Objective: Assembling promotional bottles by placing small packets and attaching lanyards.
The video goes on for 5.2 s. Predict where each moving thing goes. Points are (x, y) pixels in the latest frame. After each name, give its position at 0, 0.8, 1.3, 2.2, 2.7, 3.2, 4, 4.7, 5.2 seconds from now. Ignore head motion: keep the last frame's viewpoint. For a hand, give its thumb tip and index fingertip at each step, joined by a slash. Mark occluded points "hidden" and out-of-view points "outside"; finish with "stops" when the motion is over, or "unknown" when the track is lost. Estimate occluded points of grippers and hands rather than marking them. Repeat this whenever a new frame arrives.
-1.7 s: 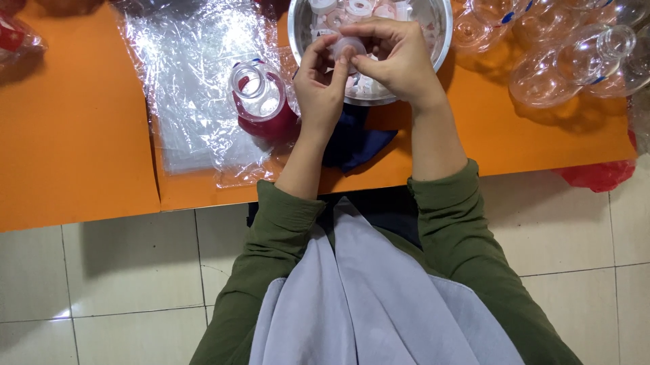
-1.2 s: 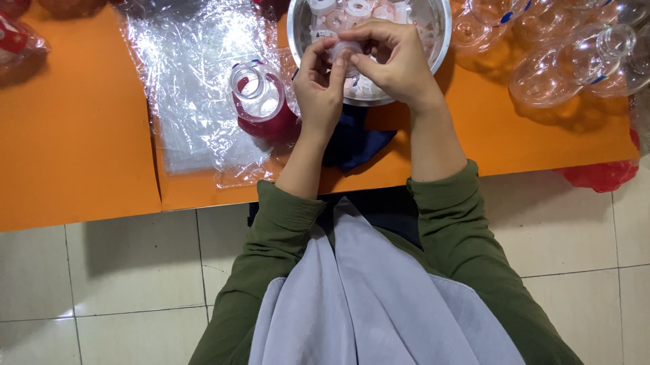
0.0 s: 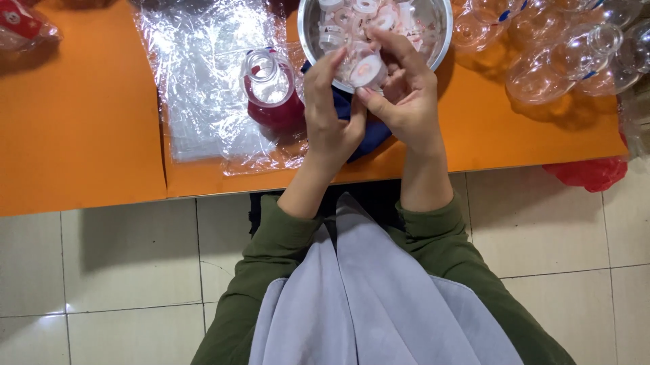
white translucent bottle cap: (368, 72) (268, 60) (268, 56) (268, 56) (268, 58) (269, 58) (270, 58) (279, 59) (273, 58)
clear bottle with red base: (272, 90) (277, 83) (277, 81) (279, 81) stops
left hand: (358, 88)/(340, 55) (274, 65)/(250, 41) (261, 66)/(253, 49) (284, 66)/(253, 46) (287, 72)/(252, 50) (291, 72)/(254, 54) (287, 68)/(254, 51) (294, 72)/(257, 57) (291, 67)/(253, 52)
right hand: (359, 88)/(373, 34) (260, 72)/(251, 48) (248, 72)/(264, 59) (248, 80)/(261, 34) (260, 79)/(257, 26) (250, 93)/(252, 23) (270, 78)/(259, 20) (274, 82)/(254, 39) (263, 78)/(252, 37)

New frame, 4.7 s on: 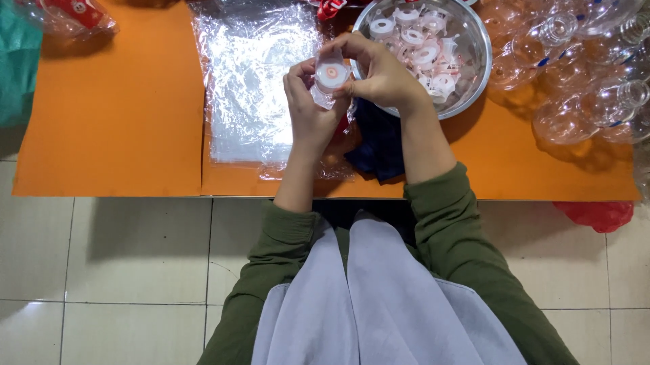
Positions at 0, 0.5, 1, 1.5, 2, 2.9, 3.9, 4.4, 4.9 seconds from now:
white translucent bottle cap: (332, 73) (327, 71) (324, 70) (327, 72) (314, 85) (329, 80) (325, 63) stops
left hand: (349, 87)/(315, 69) (346, 82)/(312, 64) (323, 80)/(307, 60) (333, 80)/(314, 64) (324, 105)/(318, 61) (292, 103)/(276, 90) (399, 90)/(410, 78) outside outside
right hand: (331, 94)/(321, 53) (321, 89)/(319, 51) (315, 84)/(325, 55) (313, 86)/(327, 51) (344, 116)/(362, 58) (307, 127)/(345, 78) (377, 105)/(376, 97) outside outside

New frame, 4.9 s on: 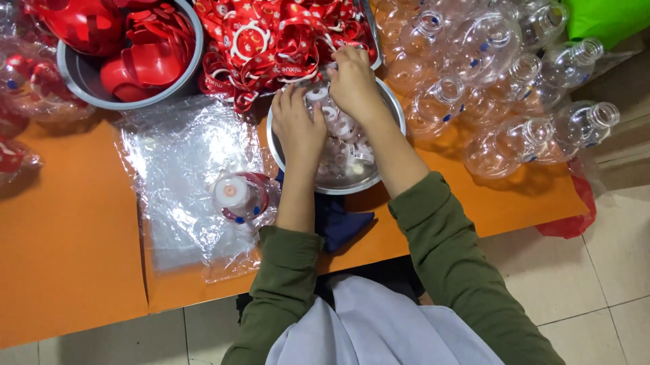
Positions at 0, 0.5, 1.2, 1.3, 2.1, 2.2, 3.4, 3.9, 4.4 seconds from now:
red lanyard with white ring: (330, 46) (290, 65) (304, 112) (305, 119) (365, 188) (356, 204) (334, 188) (325, 195) (322, 191)
left hand: (316, 104)/(304, 90) (336, 103)/(271, 80) (286, 137)/(281, 124) (284, 149)/(282, 138) (284, 125)/(279, 100) (279, 122)/(277, 101) (297, 132)/(303, 131) (308, 112)/(310, 141) (271, 117)/(263, 108)
right hand: (330, 69)/(333, 55) (322, 90)/(311, 74) (345, 120)/(352, 110) (340, 127)/(349, 99) (416, 164)/(383, 165) (387, 189)/(362, 194) (349, 133)/(347, 142) (325, 141)/(302, 136) (309, 147)/(312, 138)

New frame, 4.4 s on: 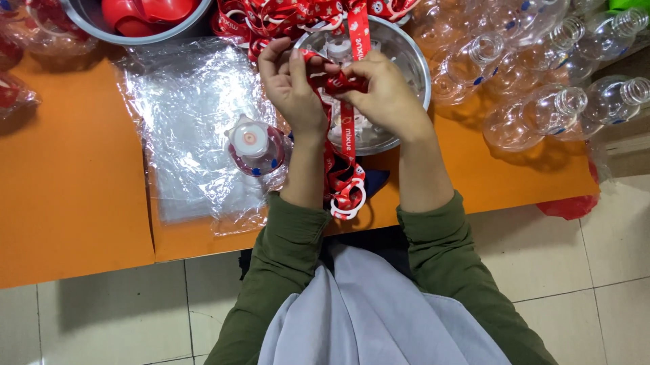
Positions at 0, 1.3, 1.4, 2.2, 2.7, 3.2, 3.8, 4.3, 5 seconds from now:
red lanyard with white ring: (343, 142) (340, 157) (341, 168) (348, 197) (339, 194) (332, 254) (294, 224) (244, 219) (276, 204)
left hand: (296, 53)/(288, 42) (297, 69)/(290, 56) (306, 74)/(303, 58) (374, 239)/(349, 208) (327, 207)/(332, 199) (301, 248)/(312, 234) (239, 222)/(257, 227) (113, 273)/(122, 249) (150, 222)/(160, 208)
right hand: (332, 94)/(335, 84) (333, 78)/(338, 97) (340, 102)/(331, 106) (355, 181)/(348, 175) (348, 188)/(349, 159) (363, 272)/(347, 220) (310, 268)/(295, 220) (365, 174)/(359, 170) (390, 174)/(379, 152)

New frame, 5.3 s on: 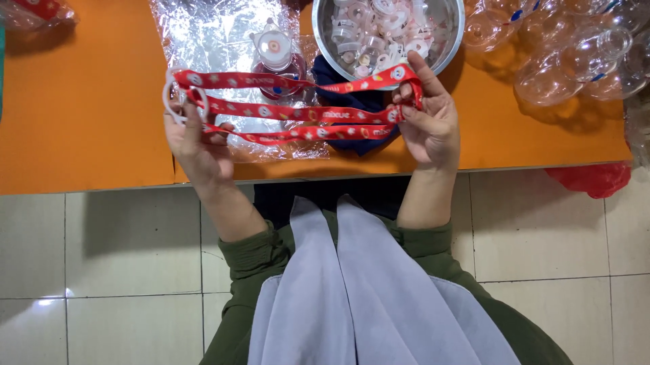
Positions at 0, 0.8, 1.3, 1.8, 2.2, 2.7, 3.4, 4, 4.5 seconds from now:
red lanyard with white ring: (295, 111) (331, 119) (304, 105) (297, 107) (314, 107) (312, 105) (299, 119) (290, 127) (290, 118)
left hand: (189, 102)/(180, 89) (197, 107)/(215, 115) (195, 109)/(187, 125) (195, 129)/(182, 104) (237, 123)/(231, 102) (202, 126)/(201, 110) (198, 119)/(219, 99) (200, 130)/(205, 97) (175, 116)/(172, 125)
right hand: (403, 111)/(412, 57) (479, 76)/(453, 98) (414, 105)/(401, 80) (420, 85)/(427, 77) (421, 82)/(417, 83) (440, 76)/(448, 68) (397, 111)/(408, 88) (374, 115)/(382, 90) (407, 104)/(419, 83)

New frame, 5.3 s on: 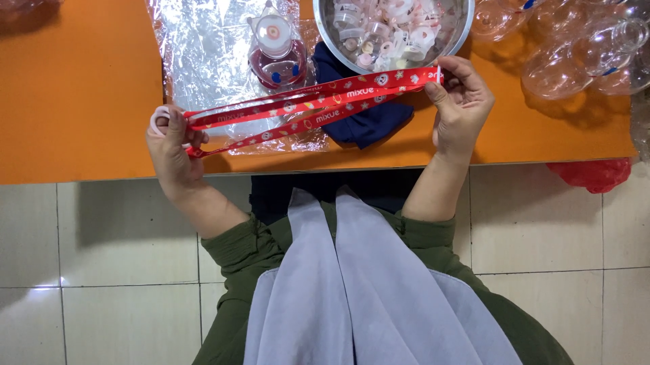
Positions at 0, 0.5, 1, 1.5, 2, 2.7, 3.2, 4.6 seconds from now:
red lanyard with white ring: (303, 107) (307, 112) (315, 126) (325, 123) (309, 122) (312, 145) (313, 149) (263, 131)
left hand: (174, 109)/(182, 120) (175, 100)/(213, 78) (246, 94)/(251, 85) (278, 121)/(278, 89) (260, 132)/(252, 71) (300, 156)/(305, 99) (301, 155)/(317, 138) (126, 130)/(129, 124)
right hand: (429, 80)/(443, 62) (408, 84)/(420, 67) (292, 174)/(299, 147) (341, 127)/(340, 132) (311, 150)/(313, 147) (322, 133)/(299, 124) (319, 137)/(317, 127) (385, 138)/(392, 88)

